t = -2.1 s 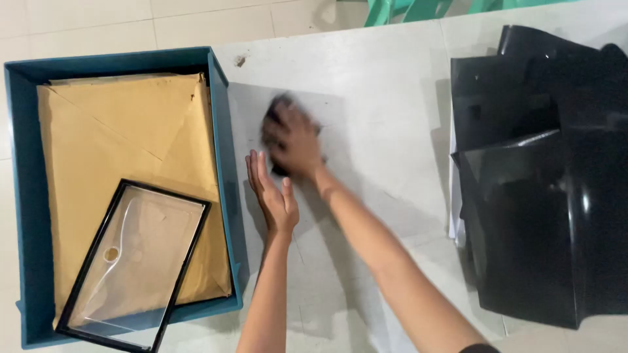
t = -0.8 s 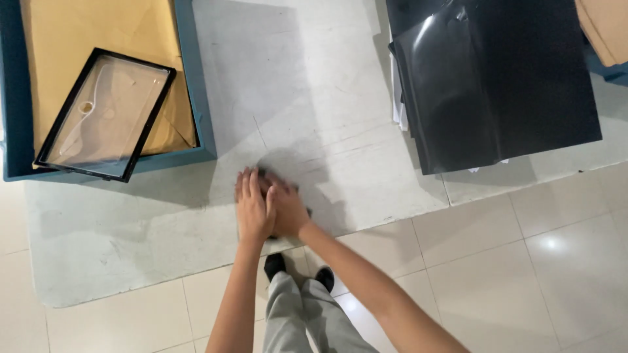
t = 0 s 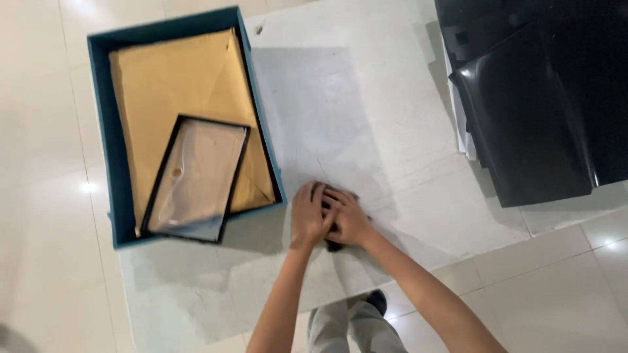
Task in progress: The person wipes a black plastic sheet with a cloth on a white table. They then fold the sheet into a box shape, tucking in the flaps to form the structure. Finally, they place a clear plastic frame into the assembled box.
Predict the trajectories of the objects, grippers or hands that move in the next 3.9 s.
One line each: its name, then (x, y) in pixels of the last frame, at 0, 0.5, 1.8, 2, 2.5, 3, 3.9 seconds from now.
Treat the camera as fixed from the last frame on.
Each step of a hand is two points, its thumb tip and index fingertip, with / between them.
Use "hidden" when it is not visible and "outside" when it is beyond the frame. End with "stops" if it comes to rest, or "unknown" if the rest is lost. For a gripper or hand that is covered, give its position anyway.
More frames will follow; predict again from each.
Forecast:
grey cloth: (338, 216) (394, 122) (553, 114) (582, 60) (505, 39) (407, 74) (407, 86)
glossy black plastic sheet with flaps: (520, 103) (520, 103) (534, 90) (593, 62) (512, 33) (418, 93) (425, 77)
left hand: (335, 204)/(322, 184) (336, 179)/(321, 158) (484, 111)/(474, 104) (494, 99)/(486, 87) (394, 96)/(391, 89) (350, 125)/(348, 111) (327, 120)/(320, 111)
right hand: (321, 231)/(316, 207) (376, 123)/(391, 104) (553, 97)/(555, 79) (596, 31)/outside (487, 12)/outside (392, 40)/(393, 51) (400, 58)/(368, 33)

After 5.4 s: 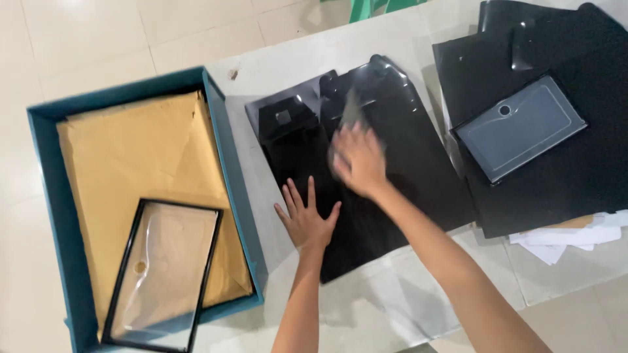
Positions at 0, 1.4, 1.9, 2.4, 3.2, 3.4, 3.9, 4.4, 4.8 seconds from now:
grey cloth: (351, 132) (350, 106) (342, 74) (361, 146) (390, 140) (409, 99) (410, 164) (353, 179) (391, 135)
glossy black plastic sheet with flaps: (355, 172) (351, 164) (344, 159) (344, 156) (340, 155) (339, 154) (341, 154) (337, 153) (349, 153)
left hand: (338, 203)/(310, 177) (343, 204)/(310, 177) (339, 199)/(305, 176) (339, 198)/(304, 173) (337, 195)/(303, 171) (337, 194)/(303, 170) (338, 195)/(305, 171) (332, 196)/(293, 176) (333, 206)/(295, 181)
right hand: (336, 160)/(336, 134) (337, 138)/(329, 106) (318, 92)/(320, 62) (351, 171)/(354, 140) (385, 171)/(377, 140) (391, 112)/(400, 83) (404, 188)/(404, 157) (350, 207)/(345, 179) (371, 151)/(381, 126)

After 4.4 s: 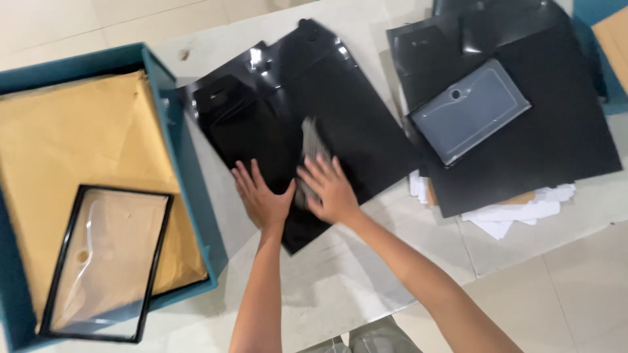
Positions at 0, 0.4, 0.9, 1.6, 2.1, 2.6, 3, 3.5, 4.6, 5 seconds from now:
grey cloth: (313, 162) (352, 117) (270, 98) (253, 65) (229, 80) (298, 105) (303, 166) (334, 160) (397, 159) (314, 166)
glossy black plastic sheet with flaps: (297, 135) (309, 135) (308, 130) (313, 125) (313, 126) (325, 139) (340, 152) (331, 150) (311, 136) (318, 138)
left hand: (293, 180)/(251, 159) (293, 190)/(254, 165) (296, 192)/(245, 167) (298, 192)/(248, 167) (297, 191)/(248, 168) (301, 194)/(255, 168) (279, 189)/(265, 169) (275, 183)/(249, 165) (320, 202)/(300, 166) (292, 175)/(288, 156)
right hand: (310, 191)/(304, 162) (333, 135)/(342, 108) (270, 128)/(256, 98) (239, 86)/(238, 54) (214, 106)/(207, 73) (288, 131)/(284, 100) (303, 203)/(291, 177) (325, 189)/(321, 162) (376, 164)/(395, 153) (307, 206)/(306, 175)

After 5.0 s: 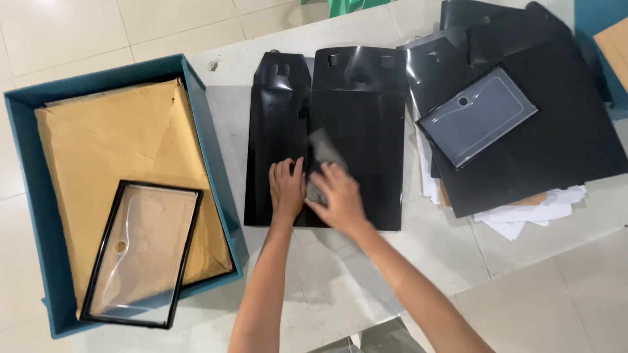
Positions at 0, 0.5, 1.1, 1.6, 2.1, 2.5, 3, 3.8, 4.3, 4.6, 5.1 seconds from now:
grey cloth: (324, 165) (371, 91) (354, 85) (351, 88) (353, 86) (337, 106) (344, 96) (346, 119) (345, 115) (346, 125) (345, 111)
glossy black plastic sheet with flaps: (327, 142) (312, 135) (310, 135) (309, 134) (308, 133) (312, 136) (315, 156) (318, 151) (317, 150) (323, 155) (323, 150)
left hand: (302, 177)/(299, 159) (314, 182)/(301, 155) (314, 181)/(299, 153) (315, 179)/(300, 153) (315, 179)/(299, 153) (316, 182)/(300, 156) (336, 191)/(316, 167) (339, 189)/(309, 156) stops
right hand: (317, 202)/(317, 173) (349, 103)/(358, 81) (334, 102)/(337, 86) (332, 102)/(333, 89) (332, 100)/(334, 85) (316, 130)/(316, 111) (331, 118)/(328, 101) (326, 140)/(328, 121) (325, 137)/(329, 119) (326, 142)/(329, 123) (325, 127)/(326, 109)

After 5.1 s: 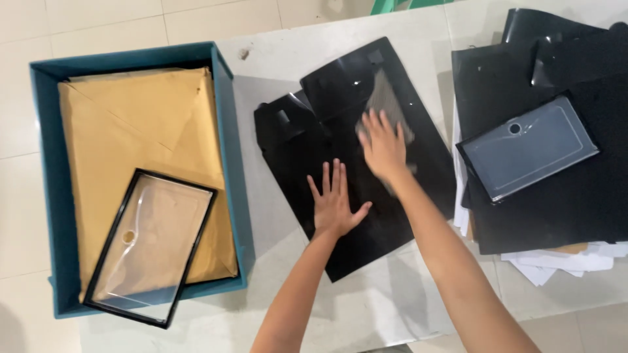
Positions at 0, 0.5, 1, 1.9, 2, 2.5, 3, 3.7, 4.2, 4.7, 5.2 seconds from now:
grey cloth: (386, 120) (380, 125) (377, 122) (354, 140) (353, 122) (343, 97) (354, 132) (368, 154) (366, 167) (394, 115) (406, 139)
left hand: (369, 204)/(339, 165) (367, 206)/(337, 168) (365, 203)/(335, 164) (354, 192)/(322, 149) (355, 190)/(322, 148) (357, 186)/(322, 147) (357, 193)/(324, 148) (355, 192)/(320, 146) (353, 193)/(328, 146) (354, 189)/(330, 147) (351, 187)/(327, 145)
right hand: (361, 134)/(365, 114) (356, 139)/(357, 122) (353, 135)/(352, 117) (335, 164)/(332, 137) (335, 146)/(332, 123) (323, 116)/(321, 92) (335, 152)/(334, 129) (353, 171)/(344, 145) (345, 185)/(349, 160) (372, 114)/(387, 83) (383, 137)/(396, 108)

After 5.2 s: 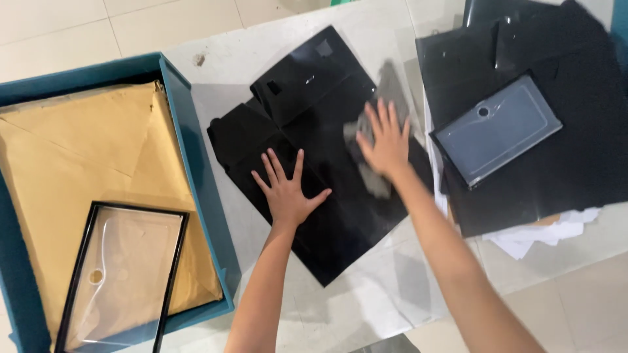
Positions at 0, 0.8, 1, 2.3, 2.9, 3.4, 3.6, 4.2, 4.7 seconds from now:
grey cloth: (381, 135) (349, 154) (367, 140) (386, 159) (351, 148) (340, 180) (368, 151) (378, 147) (335, 171)
glossy black plastic sheet with flaps: (320, 157) (304, 111) (307, 104) (308, 102) (304, 104) (297, 106) (301, 105) (298, 120) (324, 123)
left hand: (330, 191)/(299, 150) (316, 181)/(301, 156) (316, 181)/(304, 154) (320, 179)/(289, 153) (315, 177)/(288, 153) (311, 177)/(283, 153) (312, 178)/(284, 154) (299, 192)/(247, 185) (317, 208)/(277, 186)
right hand: (358, 135)/(368, 104) (324, 167)/(327, 137) (346, 144)/(353, 116) (376, 142)/(396, 118) (328, 151)/(331, 123) (322, 192)/(317, 167) (353, 146)/(354, 120) (364, 147)/(365, 118) (339, 154)/(323, 127)

